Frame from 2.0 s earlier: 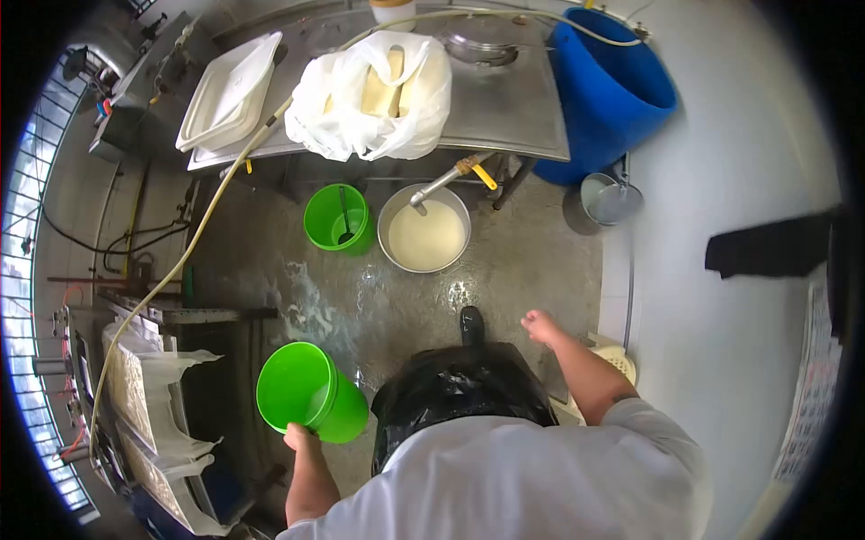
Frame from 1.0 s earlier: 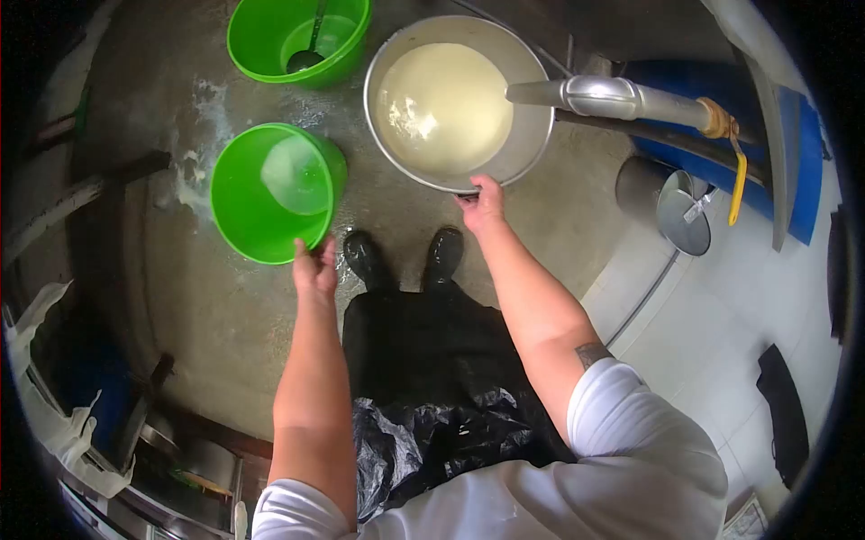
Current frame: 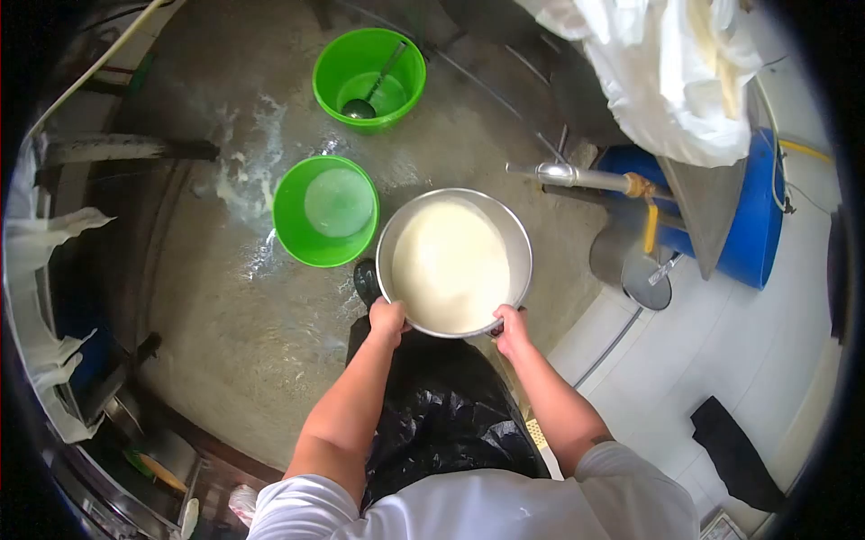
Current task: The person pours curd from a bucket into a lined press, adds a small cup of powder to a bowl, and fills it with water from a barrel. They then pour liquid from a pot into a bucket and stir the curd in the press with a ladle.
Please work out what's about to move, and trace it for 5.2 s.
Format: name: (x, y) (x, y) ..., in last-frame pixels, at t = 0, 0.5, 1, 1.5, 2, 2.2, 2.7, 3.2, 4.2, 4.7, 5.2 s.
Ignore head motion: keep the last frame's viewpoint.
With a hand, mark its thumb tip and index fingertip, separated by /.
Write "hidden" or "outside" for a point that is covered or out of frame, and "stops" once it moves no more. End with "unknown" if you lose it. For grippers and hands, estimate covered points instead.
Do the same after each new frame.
large metal pot: (454, 262) (409, 294) (370, 285) (384, 276) (378, 273) (372, 274) (365, 272) (360, 268) (350, 281) (350, 277) (359, 280)
left hand: (404, 299)/(405, 292) (380, 350)/(385, 338) (347, 348)/(356, 351) (328, 424)/(331, 417) (327, 441)/(328, 424) (323, 447)/(324, 430) (310, 438)/(314, 421) (299, 433)/(305, 420) (292, 435)/(302, 424) (286, 439)/(294, 426) (297, 437)/(304, 424)
right hand: (497, 306)/(501, 301) (478, 320)/(504, 294) (443, 289)/(480, 261) (428, 271)/(475, 244) (412, 239)/(454, 232) (391, 246)/(454, 221) (366, 236)/(440, 213) (353, 222)/(426, 202) (303, 225)/(386, 170) (325, 230)/(401, 173) (343, 236)/(421, 187)

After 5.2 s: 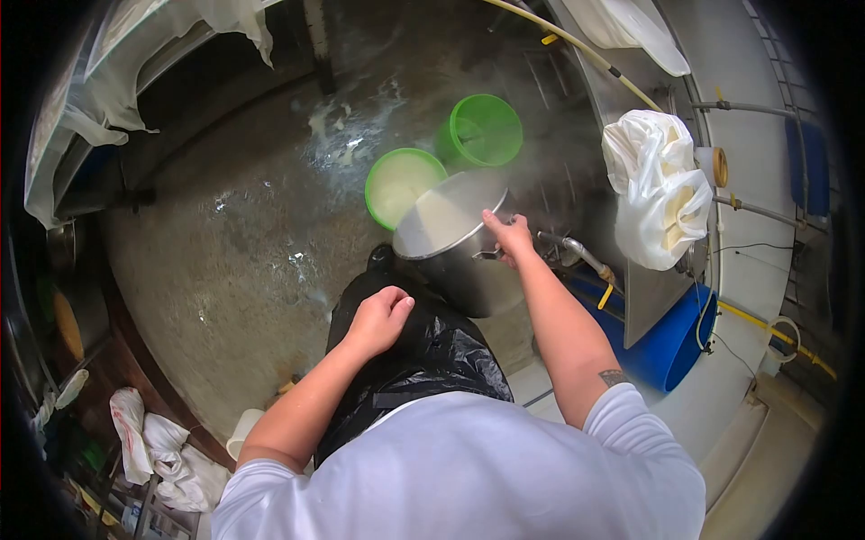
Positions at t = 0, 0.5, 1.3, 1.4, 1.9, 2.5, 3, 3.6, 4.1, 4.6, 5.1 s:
large metal pot: (459, 239) (449, 240) (434, 226) (437, 228) (459, 244) (497, 225) (510, 228) stops
metal ladle: (482, 134) (482, 134) (482, 134) (482, 134) (482, 134) (482, 134) (482, 134) (482, 134) (480, 146) (487, 134) (153, 260)
left hand: (410, 297)/(405, 297) (412, 298)/(407, 298) (370, 306)/(372, 306) (375, 306)/(376, 306) (418, 311)/(415, 311) (433, 329)/(428, 331) (433, 316)/(425, 316) (423, 257)/(419, 262) (397, 250)/(394, 252) (362, 248)/(360, 247) (186, 251)/(208, 250)
right hand: (482, 211)/(515, 213) (458, 185)/(500, 189) (430, 149)/(474, 159) (435, 150)/(476, 162) (504, 255)/(511, 259) (503, 262)/(500, 265) (515, 263)/(512, 258) (497, 158)/(497, 156) (504, 144)/(506, 138) (500, 157)/(500, 165) (204, 263)/(199, 242)

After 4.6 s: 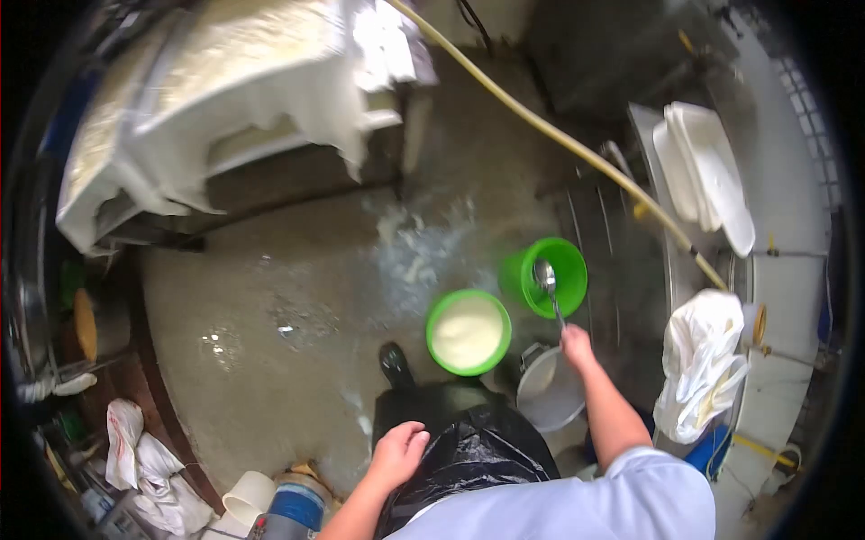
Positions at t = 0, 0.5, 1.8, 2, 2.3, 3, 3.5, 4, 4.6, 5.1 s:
metal ladle: (553, 297) (206, 389) (80, 117) (100, 74) (112, 74) (67, 162) (85, 160) (88, 93) (62, 160) (61, 205)
left hand: (424, 433)/(420, 425) (253, 423)/(277, 426) (50, 177)/(50, 165) (67, 126)/(72, 108) (78, 117)/(86, 99) (26, 211)/(33, 192) (44, 211)/(49, 193) (58, 136)/(63, 126) (28, 207)/(34, 193) (24, 252)/(28, 235)
right hand: (561, 326)/(559, 334) (277, 448)/(268, 415) (117, 145)/(130, 102) (118, 143)/(135, 99) (118, 142)/(138, 104) stops

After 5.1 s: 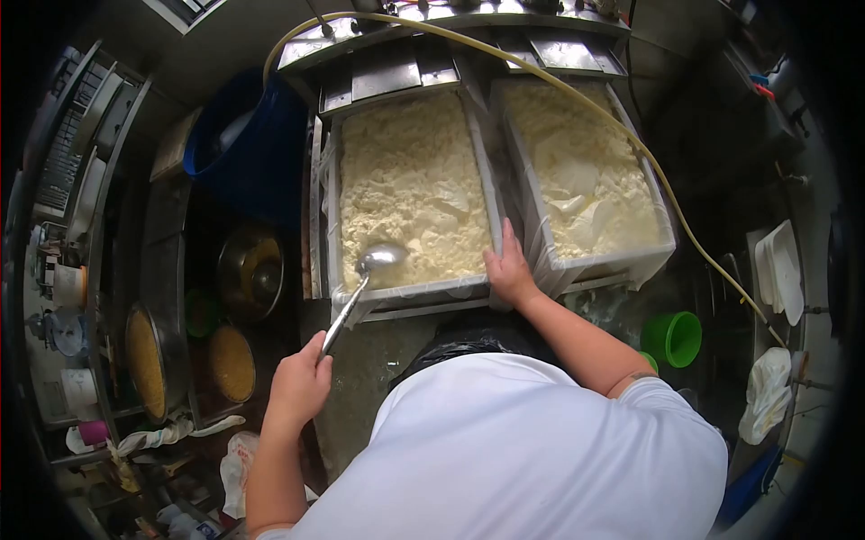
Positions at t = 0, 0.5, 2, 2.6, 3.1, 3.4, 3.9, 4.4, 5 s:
metal ladle: (358, 289) (364, 170) (390, 216) (429, 190) (369, 267) (358, 270) (354, 153) (350, 198) (337, 283)
left hand: (327, 355)/(320, 329) (343, 231)/(337, 213) (353, 278)/(349, 254) (382, 232)/(393, 206) (320, 340)/(319, 307) (320, 331)/(316, 306) (340, 203)/(333, 187) (338, 247)/(330, 230) (313, 364)/(303, 337)

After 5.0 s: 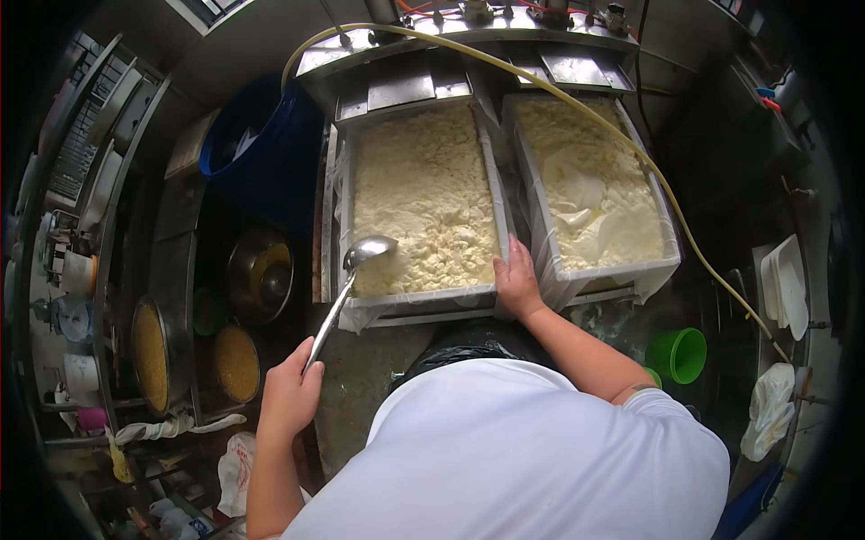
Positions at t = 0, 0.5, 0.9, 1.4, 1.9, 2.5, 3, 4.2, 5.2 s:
metal ladle: (347, 285) (381, 235) (376, 158) (438, 178) (445, 263) (422, 267) (399, 161) (414, 199) (370, 241)
left hand: (319, 362)/(311, 335) (352, 290)/(348, 269) (359, 213)/(351, 194) (409, 216)/(414, 194) (388, 314)/(399, 285) (369, 320)/(367, 296) (392, 202)/(387, 186) (387, 263)/(377, 242) (386, 316)/(383, 331)
right hand: (496, 257)/(511, 232) (498, 257)/(513, 233) (498, 257)/(514, 232) (497, 256)/(513, 232) (500, 256)/(513, 233) (500, 255)/(512, 231) (500, 255)/(513, 232) (497, 257)/(512, 231) (513, 356)/(519, 340)

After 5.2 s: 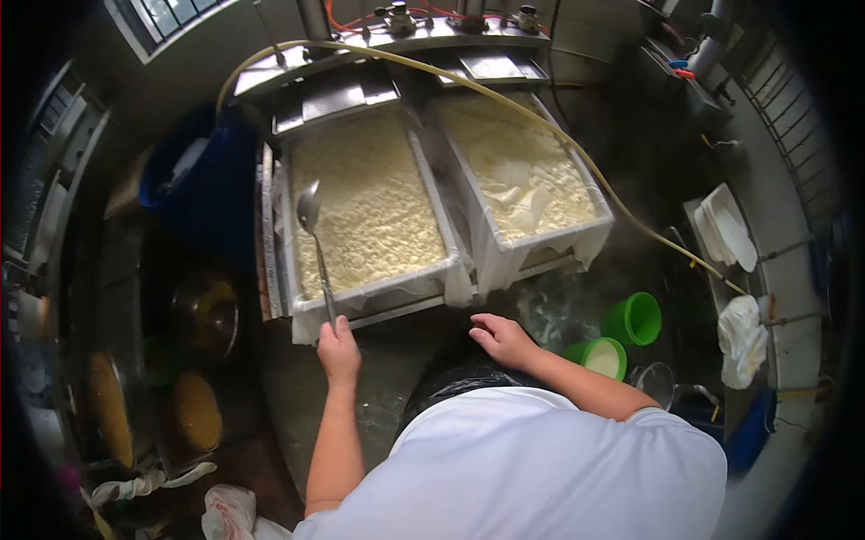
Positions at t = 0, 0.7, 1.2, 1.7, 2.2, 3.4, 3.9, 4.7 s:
metal ladle: (316, 240) (328, 185) (518, 164) (573, 197) (510, 126) (566, 205) (554, 204) (494, 131)
left hand: (341, 313)/(340, 331) (344, 275)/(333, 276) (516, 196)/(505, 191) (569, 239)/(553, 224) (508, 163)/(494, 151) (573, 246)/(555, 233) (557, 249)/(540, 239) (498, 152)/(485, 148)
right hand: (475, 328)/(476, 314) (550, 317)/(552, 304) (614, 208)/(617, 200) (591, 192)/(585, 189) stops

